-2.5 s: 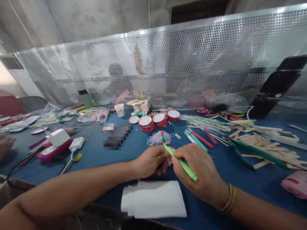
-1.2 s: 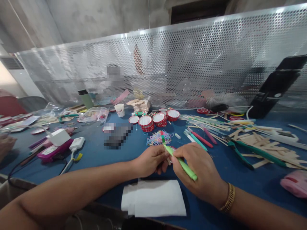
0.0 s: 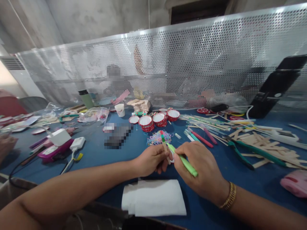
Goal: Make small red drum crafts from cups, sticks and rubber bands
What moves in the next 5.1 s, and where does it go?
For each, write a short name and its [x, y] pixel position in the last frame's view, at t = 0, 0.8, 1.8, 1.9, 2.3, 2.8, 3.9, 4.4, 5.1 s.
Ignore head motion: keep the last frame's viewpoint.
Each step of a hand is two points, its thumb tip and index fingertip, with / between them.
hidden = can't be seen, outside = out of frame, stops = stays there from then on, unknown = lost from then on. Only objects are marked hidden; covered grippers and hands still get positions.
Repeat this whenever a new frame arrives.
light green marker: [183, 160] [182, 161] [180, 161] [180, 161] [181, 161] [182, 161] [183, 160] [184, 158] [185, 151]
right hand: [176, 155]/[177, 158] [176, 158]/[175, 159] [175, 158]/[176, 161] [175, 157]/[176, 160] [176, 157]/[175, 158] [176, 156]/[177, 158] [177, 156]/[177, 159] [177, 154]/[178, 157] [178, 149]/[175, 147]

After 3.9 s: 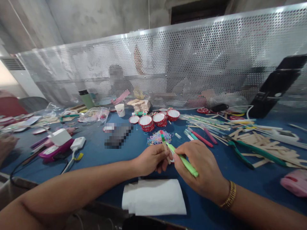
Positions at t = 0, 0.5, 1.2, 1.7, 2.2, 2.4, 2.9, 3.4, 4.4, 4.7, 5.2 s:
light green marker: [183, 160] [184, 158] [184, 151] [186, 148] [187, 142] [185, 144] [185, 143] [186, 143] [189, 157] [186, 158] [184, 158]
right hand: [177, 156]/[177, 158] [177, 153]/[177, 157] [178, 149]/[175, 147] [179, 147]/[177, 141] [178, 142]/[175, 137] [177, 145]/[174, 139] [178, 144]/[175, 139] [179, 141]/[174, 134] [180, 150]/[183, 156] [178, 152]/[181, 158] [177, 153]/[178, 159]

